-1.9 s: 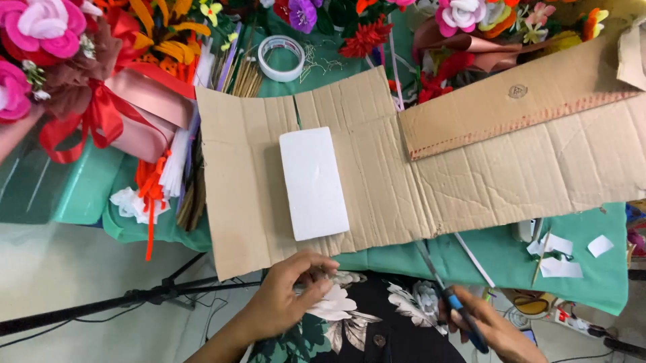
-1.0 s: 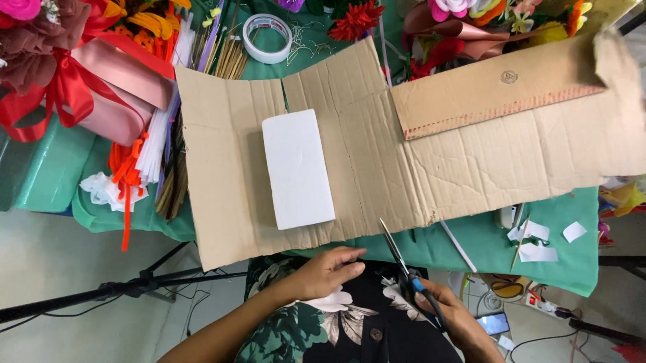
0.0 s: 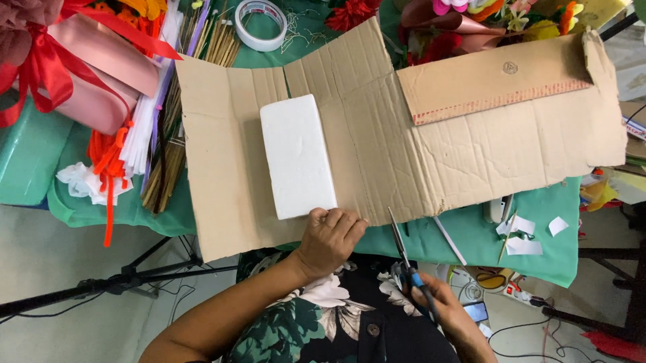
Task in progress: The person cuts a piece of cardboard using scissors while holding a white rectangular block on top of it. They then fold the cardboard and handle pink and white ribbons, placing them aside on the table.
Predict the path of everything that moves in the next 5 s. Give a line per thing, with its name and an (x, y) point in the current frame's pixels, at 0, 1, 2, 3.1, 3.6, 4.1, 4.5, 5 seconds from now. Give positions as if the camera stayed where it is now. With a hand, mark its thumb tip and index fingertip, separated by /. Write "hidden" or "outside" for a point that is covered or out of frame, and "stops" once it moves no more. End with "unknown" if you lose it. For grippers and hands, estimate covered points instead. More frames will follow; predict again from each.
blue and black scissors: (412, 272) (394, 267) stops
right hand: (410, 289)/(398, 281) (389, 278)/(394, 287) stops

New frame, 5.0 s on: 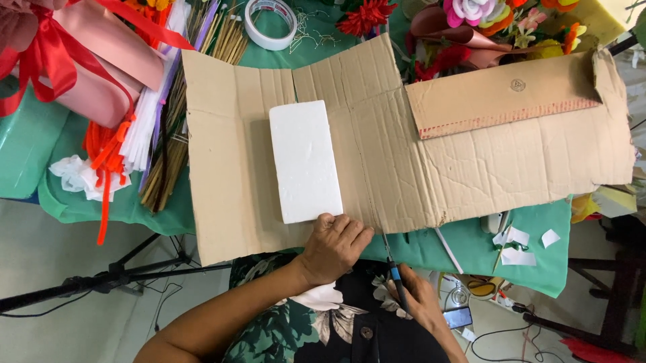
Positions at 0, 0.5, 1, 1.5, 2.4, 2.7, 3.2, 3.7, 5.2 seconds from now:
blue and black scissors: (394, 268) (394, 268) (389, 255) (388, 250) (385, 242) (384, 241) (384, 235) (383, 234) (404, 239)
creased brown cardboard sheet: (378, 148) (376, 147) (376, 156) (373, 158) (373, 158) (372, 160) (374, 163) stops
left hand: (366, 224)/(364, 234) (366, 220)/(365, 225) (367, 233)/(364, 236) (364, 231)/(362, 235) (365, 237)/(364, 238) (364, 238)/(363, 239) (365, 247)/(366, 243) (362, 249)/(365, 245) (367, 242)/(362, 243)
right hand: (390, 282)/(403, 288) (392, 282)/(403, 294) (384, 266)/(394, 277) (385, 264)/(404, 279) (378, 250)/(380, 270) (379, 252)/(391, 274) (379, 242)/(380, 274) (376, 244)/(386, 277) (404, 249)/(398, 268)

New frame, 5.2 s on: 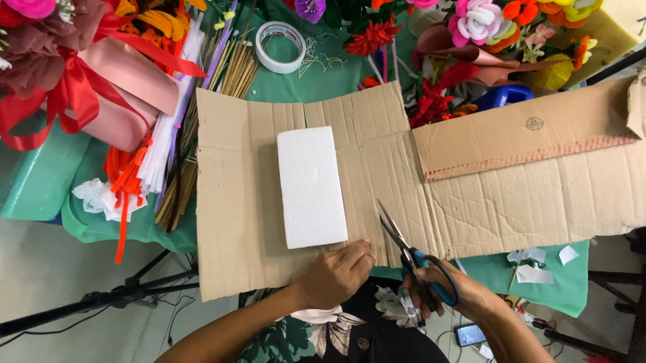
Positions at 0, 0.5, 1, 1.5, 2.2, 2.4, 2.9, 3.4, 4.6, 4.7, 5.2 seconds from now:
blue and black scissors: (412, 257) (390, 243) (389, 240) (389, 240) (389, 230) (390, 229) (388, 221) (387, 216) (392, 214) stops
creased brown cardboard sheet: (378, 186) (379, 188) (378, 187) (375, 185) (376, 188) (377, 187) (377, 189) (378, 191) (384, 199) stops
left hand: (373, 261)/(369, 263) (372, 265)/(371, 265) (373, 266)/(371, 264) (369, 264)/(368, 263) (371, 269)/(370, 266) (371, 272)/(370, 267) (371, 273)/(371, 269) (371, 275)/(371, 272) (373, 290)/(375, 285) (372, 290)/(375, 285) (372, 296)/(374, 292)
right hand: (412, 267)/(407, 287) (390, 269)/(378, 265) (386, 254)/(385, 269) (388, 254)/(392, 271) (389, 240)/(391, 268) (387, 240)/(393, 254) (385, 232)/(389, 247) (382, 226)/(386, 241) (387, 221)/(380, 228) (387, 221)/(402, 246) (387, 219)/(395, 243)

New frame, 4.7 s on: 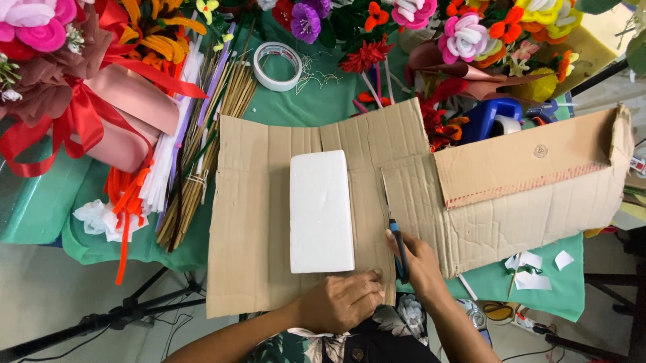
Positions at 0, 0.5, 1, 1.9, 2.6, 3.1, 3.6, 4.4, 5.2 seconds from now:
blue and black scissors: (393, 225) (395, 223) (394, 217) (398, 220) (397, 222) (402, 219) (400, 219) (403, 210) (400, 194)
left hand: (377, 302)/(380, 297) (378, 308)/(379, 304) (378, 271)/(371, 280) (375, 130)/(369, 127) (375, 130)/(367, 126) (379, 129)/(375, 127) (376, 132)/(368, 130) (379, 132)/(375, 131) (379, 134)/(375, 134)
right hand: (388, 232)/(404, 256) (388, 230)/(398, 254) (390, 226)/(402, 248) (392, 228)/(405, 248) (391, 230)/(413, 250) (394, 226)/(411, 245) (395, 227)/(420, 246) (396, 218)/(420, 237) (392, 203)/(416, 226)

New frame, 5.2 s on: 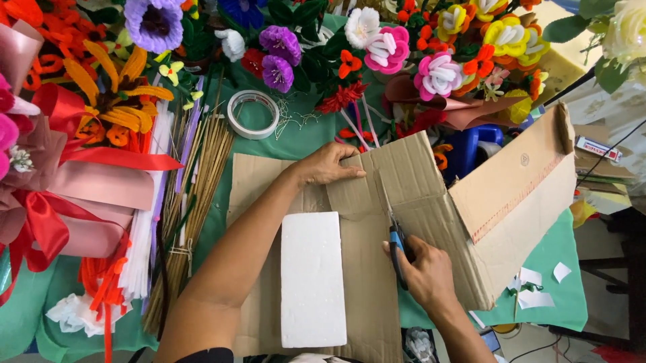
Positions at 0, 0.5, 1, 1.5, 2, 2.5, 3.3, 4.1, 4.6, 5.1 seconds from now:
blue and black scissors: (394, 234) (393, 228) (394, 225) (399, 221) (401, 226) (405, 226) (395, 214) (394, 211) (391, 211) (386, 199)
creased brown cardboard sheet: (373, 252) (373, 252) (369, 252) (368, 254) (367, 257) (363, 256) (358, 255) (357, 257) (354, 259) (348, 258)
left hand: (365, 173)/(361, 172) (365, 174)/(356, 173) (365, 174)/(362, 169) (367, 170)/(364, 170) (370, 169)/(373, 167) stops
right hand: (387, 244)/(415, 266) (386, 237)/(413, 257) (387, 234)/(408, 257) (392, 233)/(402, 254) (395, 236)/(402, 245) (404, 243)/(407, 270) (386, 223)/(397, 245) (384, 216)/(401, 241) (385, 219)/(403, 243) (379, 205)/(397, 227)

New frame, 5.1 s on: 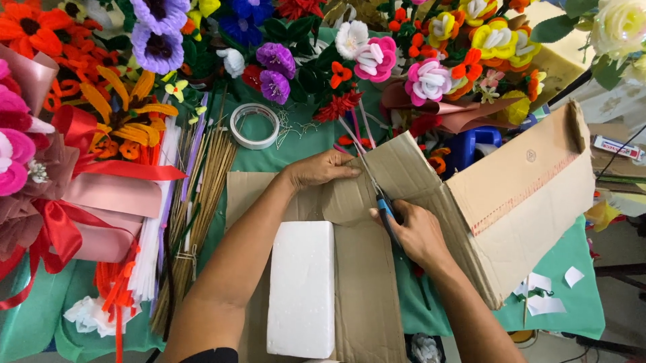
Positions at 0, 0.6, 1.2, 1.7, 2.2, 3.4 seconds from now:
blue and black scissors: (382, 202) (379, 195) (386, 209) (428, 221) (452, 304) hidden
creased brown cardboard sheet: (343, 260) (338, 258) (319, 253) (329, 254) (329, 254) hidden
cardboard piece with red-printed flap: hidden hidden (503, 211) (503, 211) (534, 214) (422, 257)
white foam block: (301, 288) (301, 288) (303, 273) (319, 268) (319, 268) hidden
left hand: (362, 173)/(366, 175) (363, 173)/(366, 175) (345, 146)/(345, 152) (371, 193)/(378, 148) (458, 150)/(456, 138) (247, 175)/(220, 161)
right hand: (374, 208)/(394, 229) (378, 201)/(395, 223) (391, 223)/(399, 230) (415, 242)/(411, 236) (460, 325)/(435, 308) (519, 273)/(471, 238)

